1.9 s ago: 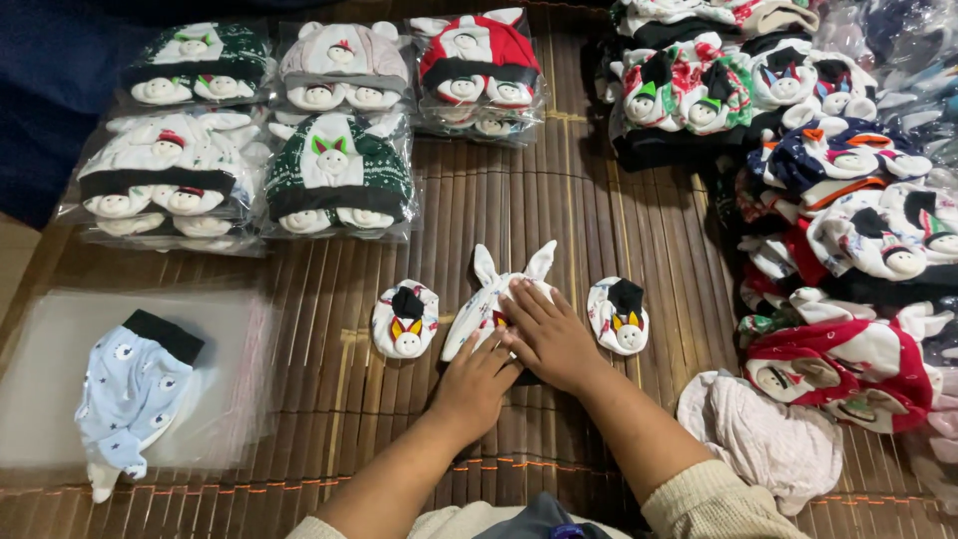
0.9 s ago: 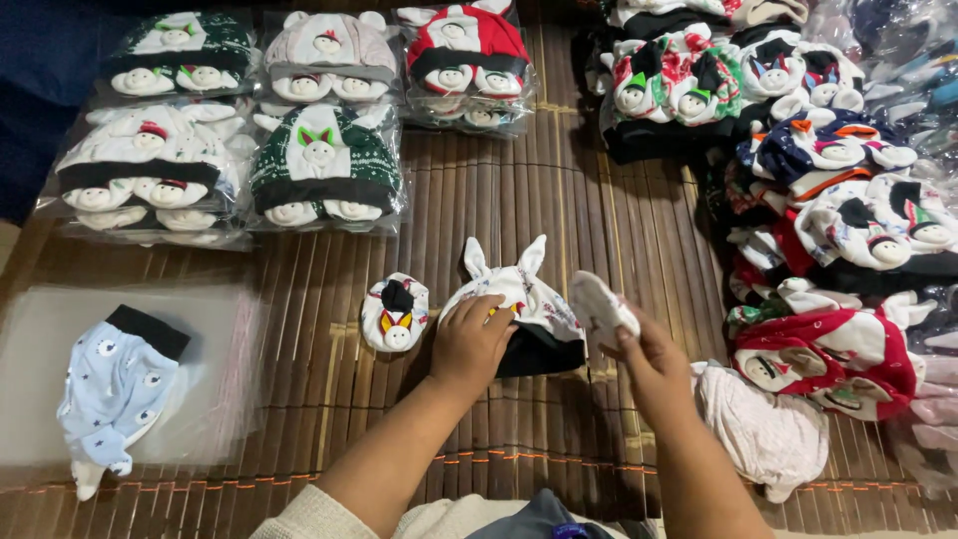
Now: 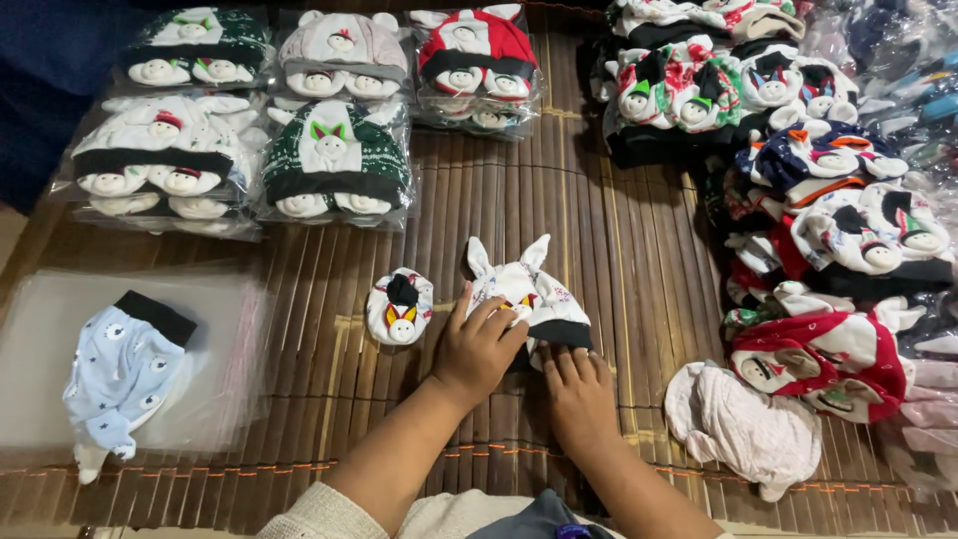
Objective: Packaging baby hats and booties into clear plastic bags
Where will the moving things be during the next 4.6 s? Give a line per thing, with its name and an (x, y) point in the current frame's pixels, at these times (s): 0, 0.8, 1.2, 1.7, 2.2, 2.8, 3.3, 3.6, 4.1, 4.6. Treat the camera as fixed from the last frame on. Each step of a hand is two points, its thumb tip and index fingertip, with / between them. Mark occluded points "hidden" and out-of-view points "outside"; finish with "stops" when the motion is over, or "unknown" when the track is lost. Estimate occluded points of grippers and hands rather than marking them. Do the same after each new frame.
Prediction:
white baby hat with ears and black brim: (524, 302) (519, 314) (517, 317) (524, 313) (524, 313) (503, 315) (510, 317) (507, 304) (525, 301) (516, 306)
white baby bootie with animal face: (540, 355) (556, 368) stops
white baby bootie with animal face: (400, 305) (400, 305) (400, 305) (400, 305) (404, 300) (554, 305) (590, 312) (562, 308) (505, 346) (491, 367)
left hand: (521, 330)/(523, 323) (485, 332)/(484, 351) (473, 351)/(477, 352) (466, 353)/(469, 361) (468, 360)/(468, 368) (471, 354)/(479, 338) (475, 347)/(478, 339) (480, 333)/(485, 309) (485, 319)/(491, 303) (475, 363)/(491, 335)
right hand: (548, 382)/(547, 342) (590, 351)/(588, 345) (585, 360)/(585, 352) (423, 363)/(412, 323) (412, 336)/(401, 317) (580, 324)/(573, 299) (614, 337)/(615, 319) (569, 351)/(570, 322) (499, 371)/(492, 354) (509, 395)/(495, 358)

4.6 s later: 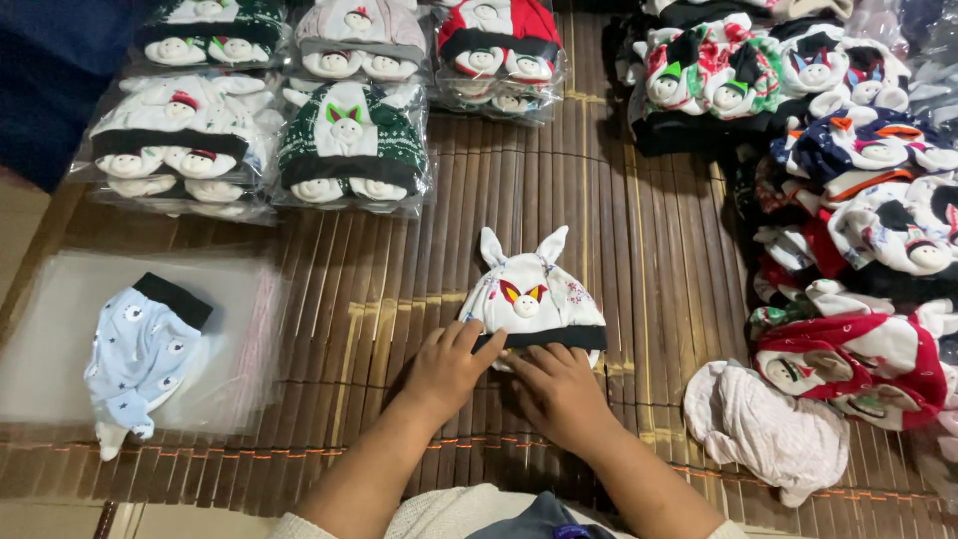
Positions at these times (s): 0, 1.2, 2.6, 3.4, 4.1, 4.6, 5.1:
left hand: (486, 356)/(503, 328) (479, 365)/(482, 351) (468, 351)/(467, 326) (470, 357)/(464, 334) (484, 328)/(469, 336) (531, 308)/(534, 262) (531, 313)/(522, 265)
right hand: (520, 390)/(507, 352) (518, 384)/(514, 357) (605, 358)/(610, 335) (599, 352)/(599, 327) (595, 340)/(607, 330) (536, 311)/(537, 273) (530, 314)/(533, 269)

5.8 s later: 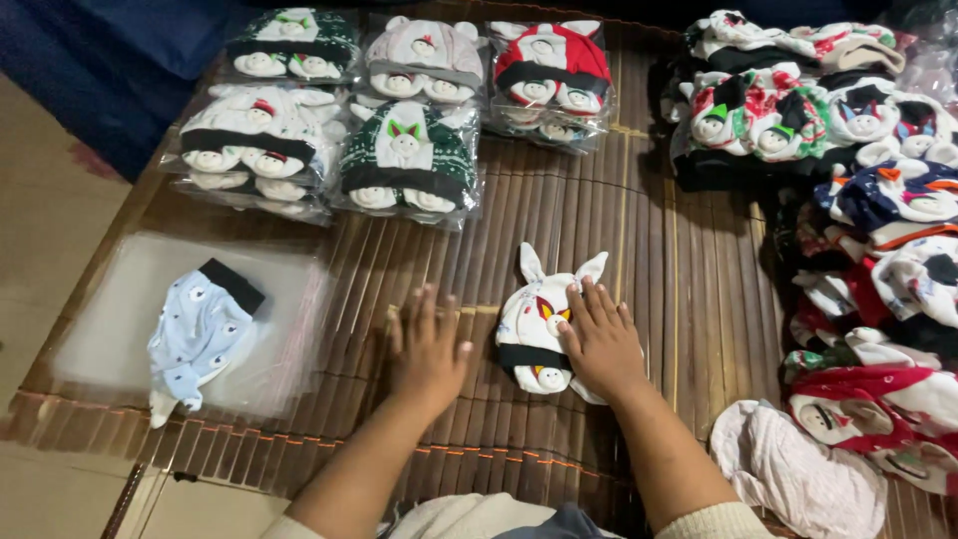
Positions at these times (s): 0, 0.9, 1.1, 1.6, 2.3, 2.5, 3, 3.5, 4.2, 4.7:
white baby hat with ears and black brim: (548, 317) (548, 317) (548, 317) (548, 317) (548, 317) (548, 317) (548, 317) (571, 327) (595, 334) (600, 331)
white baby bootie with animal face: (588, 392) (588, 392) (588, 392) (588, 392) (588, 392) (588, 392) (588, 392) (588, 392) (635, 396) (640, 395)
white baby bootie with animal face: (542, 379) (542, 379) (542, 379) (542, 379) (542, 379) (542, 379) (542, 379) (542, 379) (580, 393) (591, 393)
clear plastic bag: hidden hidden (210, 319) (229, 312) (340, 334) (357, 340) (382, 339) (393, 341) stops
left hand: (467, 344)/(452, 299) (272, 362)/(271, 347) (291, 362)/(287, 350) (327, 351)/(295, 322) (339, 355)/(305, 321) (340, 353)/(300, 320) (440, 377)/(420, 334) (517, 373)/(513, 333) (559, 364)/(551, 338) (570, 354)/(544, 318)
right hand: (561, 327)/(572, 288) (408, 380)/(410, 315) (326, 371)/(314, 332) (349, 338)/(338, 334) (463, 364)/(445, 358) (482, 374)/(467, 353) (627, 340)/(657, 312) (607, 356)/(638, 345) (627, 353)/(650, 334) (633, 362)/(657, 334)

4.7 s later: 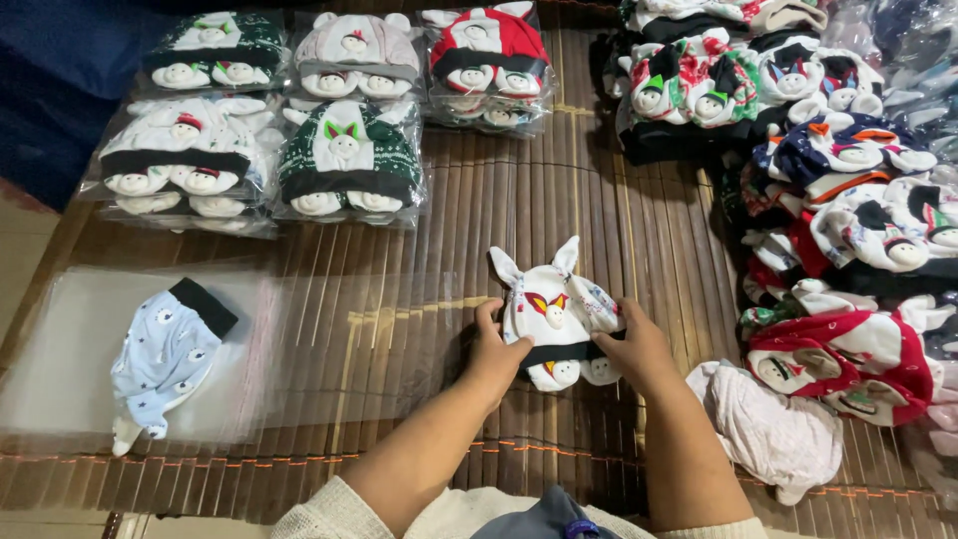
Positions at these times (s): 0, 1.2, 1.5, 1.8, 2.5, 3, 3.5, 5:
white baby hat with ears and black brim: (557, 311) (532, 311) (529, 311) (532, 310) (535, 310) (533, 310) (537, 309) (555, 379)
clear plastic bag: (353, 344) (353, 344) (353, 344) (344, 347) (315, 355) (309, 358) (311, 356) (394, 314)
left hand: (530, 338)/(502, 305) (506, 368)/(499, 330) (472, 345)/(465, 319) (370, 321)/(353, 302) (388, 368)/(386, 354) (373, 336)/(375, 356) (374, 387)/(377, 348) (462, 373)/(465, 332)
right hand: (592, 338)/(613, 308) (516, 377)/(508, 343) (518, 381)/(506, 349) (513, 374)/(504, 352) (517, 368)/(509, 349) (516, 368)/(511, 347) (518, 371)/(519, 342) (608, 446)/(580, 396)

